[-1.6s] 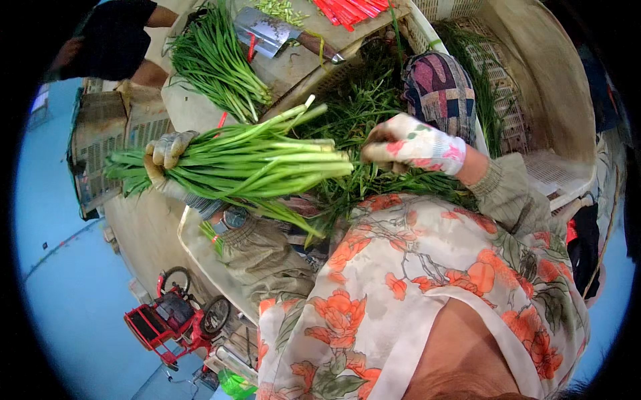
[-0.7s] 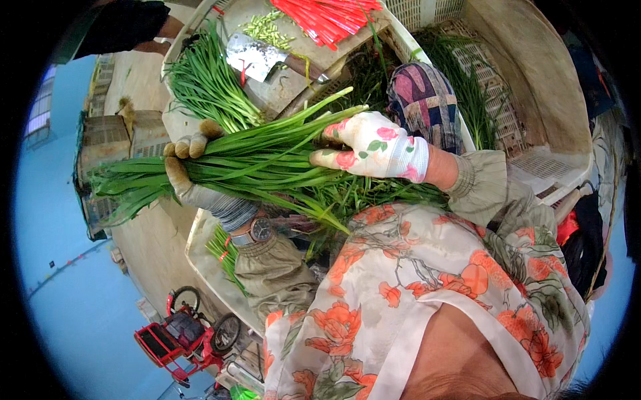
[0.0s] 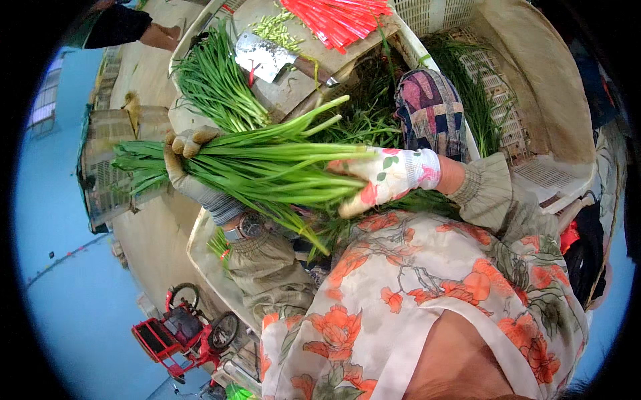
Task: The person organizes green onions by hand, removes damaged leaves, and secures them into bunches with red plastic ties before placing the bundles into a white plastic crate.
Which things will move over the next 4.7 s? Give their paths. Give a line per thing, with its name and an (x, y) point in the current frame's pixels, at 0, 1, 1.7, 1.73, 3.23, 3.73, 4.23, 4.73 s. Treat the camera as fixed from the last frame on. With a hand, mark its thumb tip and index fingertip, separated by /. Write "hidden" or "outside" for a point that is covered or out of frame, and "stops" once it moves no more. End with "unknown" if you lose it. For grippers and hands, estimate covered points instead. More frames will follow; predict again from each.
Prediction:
bunch of trimmed green onions: (245, 163) (216, 178) (240, 162) (244, 161) (217, 228) (210, 217) (249, 141) (330, 95)
left hand: (168, 149)/(174, 146) (143, 192)/(148, 197) (165, 172)/(172, 180) (164, 172)/(172, 180) (145, 213)/(143, 212) (144, 199)/(140, 196) (174, 100)/(179, 92) (277, 110)/(297, 91)
right hand: (346, 217)/(321, 186) (355, 212)/(340, 171) (331, 196)/(316, 171) (324, 187)/(309, 164) (341, 146)/(308, 128) (381, 181)/(377, 173) (305, 190)/(274, 157) (327, 138)/(319, 137)

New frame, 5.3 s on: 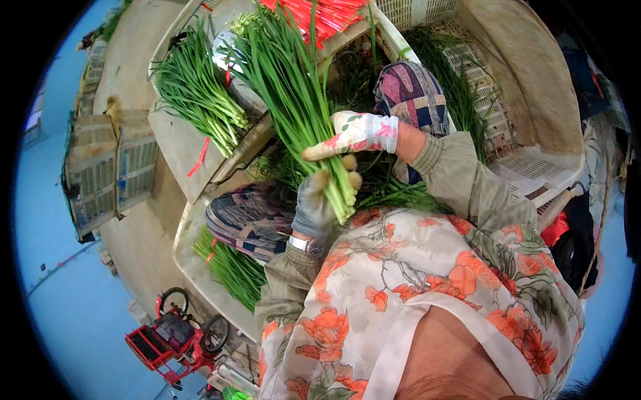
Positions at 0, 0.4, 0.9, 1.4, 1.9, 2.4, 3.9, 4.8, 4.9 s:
bunch of trimmed green onions: (297, 105) (295, 84) (303, 78) (326, 95) (325, 96) (234, 146) (206, 162) (249, 134) (247, 135)
left hand: (318, 167)/(343, 149) (318, 136)/(335, 130) (338, 127)/(352, 116) (319, 151)/(362, 133) (266, 165)/(318, 136) (176, 143)/(181, 125) (161, 171)/(153, 160) (201, 139)/(189, 124) (199, 138)/(190, 124)
right hand: (313, 158)/(313, 154) (312, 136)/(324, 130) (331, 128)/(351, 83) (338, 142)/(331, 141) (345, 134)/(335, 149) (382, 121)/(380, 92) (376, 222)/(358, 207) (340, 125)/(336, 95) (344, 130)/(336, 97)

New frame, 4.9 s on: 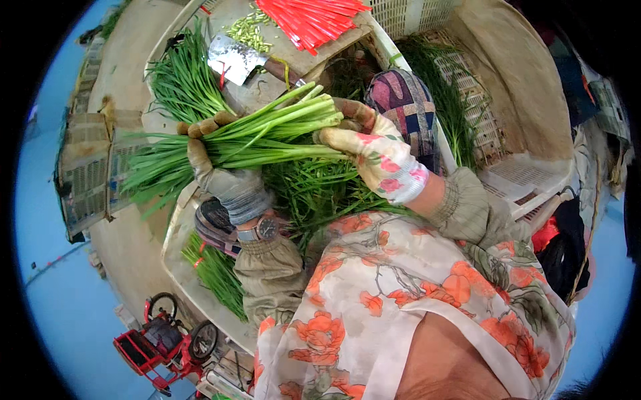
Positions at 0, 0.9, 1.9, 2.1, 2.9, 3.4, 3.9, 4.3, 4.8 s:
bunch of trimmed green onions: (237, 140) (238, 131) (262, 115) (271, 115) (274, 108) (292, 93) (165, 92) (195, 90) (192, 94)
left hand: (190, 143)/(182, 128) (196, 132)/(192, 116) (284, 125)/(307, 113) (278, 137)/(302, 127) (307, 136)/(334, 123) (329, 119)/(336, 98) (128, 92)/(138, 79) (165, 106)/(161, 97) (213, 97)/(216, 88)
right hand: (332, 136)/(325, 104) (335, 88)/(323, 77) (311, 167)/(311, 169) (315, 171)/(315, 166) (331, 177)/(327, 170) (357, 203)/(347, 172) (192, 151)/(210, 134) (216, 134)/(220, 129) (231, 137)/(249, 122)

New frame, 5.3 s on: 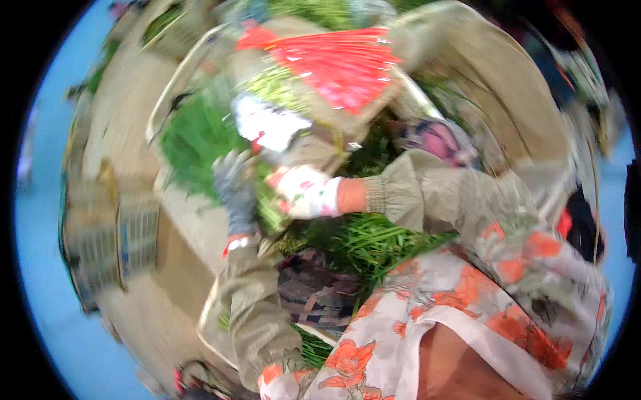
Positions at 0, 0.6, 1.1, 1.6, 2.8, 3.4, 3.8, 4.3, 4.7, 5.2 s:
bunch of untrimmed leafy green onions: hidden hidden hidden (454, 141) (457, 150) (462, 147) (467, 144) (482, 145) (522, 138) (496, 145)
left hand: (251, 166)/(253, 160) (231, 178)/(232, 171) (232, 174)/(228, 164) (226, 178)/(225, 165) (226, 176)/(225, 164) (228, 178)/(225, 169) (235, 178)/(230, 170) (227, 177)/(228, 168) stops
right hand: (280, 205)/(280, 189) (472, 166)/(481, 166) (472, 171)/(472, 170) (473, 172)/(470, 166) (475, 194)/(470, 191) (479, 189)/(475, 186) (484, 187)/(481, 184) (508, 175)/(507, 170) (552, 165)/(551, 157) (524, 183)/(524, 177)

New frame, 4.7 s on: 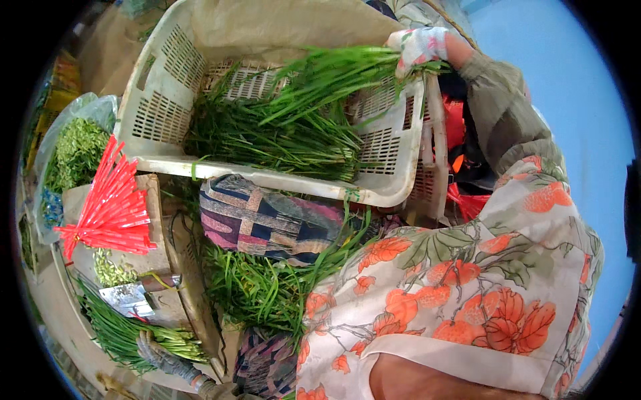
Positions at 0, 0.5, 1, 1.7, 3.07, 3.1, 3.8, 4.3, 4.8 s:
bunch of untrimmed leafy green onions: (339, 72) (315, 106) (307, 92) (361, 46) (207, 128) (210, 157) (246, 302) (248, 315) (236, 342)
left hand: (152, 342)/(146, 332) (151, 339)/(143, 330) (284, 155)/(309, 148) (340, 149)/(339, 146) (223, 141)/(206, 97) (200, 142)/(189, 101) (172, 283)/(178, 246) (174, 306)/(166, 281) (179, 364)/(171, 329)
right hand: (397, 71)/(391, 61) (377, 117)/(374, 107) (373, 135)/(351, 136) (414, 89)/(395, 92) (304, 186)/(249, 138) (292, 231)/(236, 189) (128, 266)/(127, 239) (245, 345)/(230, 350) (153, 346)/(149, 326)

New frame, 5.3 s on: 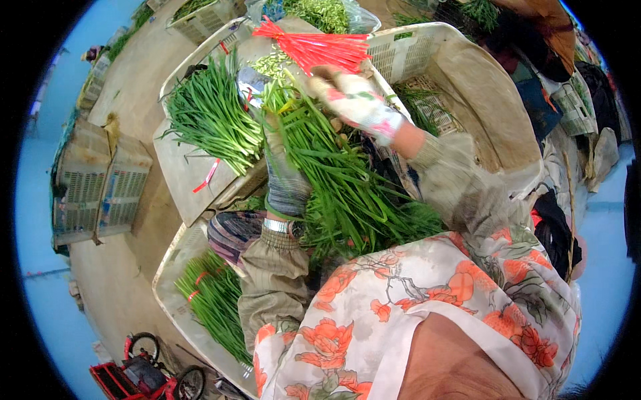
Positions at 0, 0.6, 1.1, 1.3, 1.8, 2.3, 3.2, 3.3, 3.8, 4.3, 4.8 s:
bunch of untrimmed leafy green onions: (325, 165) (320, 131) (318, 129) (319, 135) (315, 157) (301, 181) (292, 199) (290, 202) (298, 207) (281, 208) (298, 213)
left hand: (261, 115)/(311, 103) (304, 121)/(284, 95) (339, 171)/(332, 147) (336, 165)/(330, 148) (322, 203)/(314, 180) (296, 232)/(284, 194) (258, 253)/(279, 214) (258, 255)/(278, 215) (272, 253)/(277, 214) (254, 248)/(253, 211) (266, 239)/(276, 203)
right hand: (312, 86)/(318, 76) (324, 136)/(310, 119) (314, 72)/(326, 52) (323, 76)/(334, 64) (371, 55)/(373, 55) (329, 137)/(326, 119) (365, 81)/(364, 75) (351, 107)/(345, 93) (332, 139)/(331, 136) (342, 151)/(325, 136) (300, 194)/(291, 179)

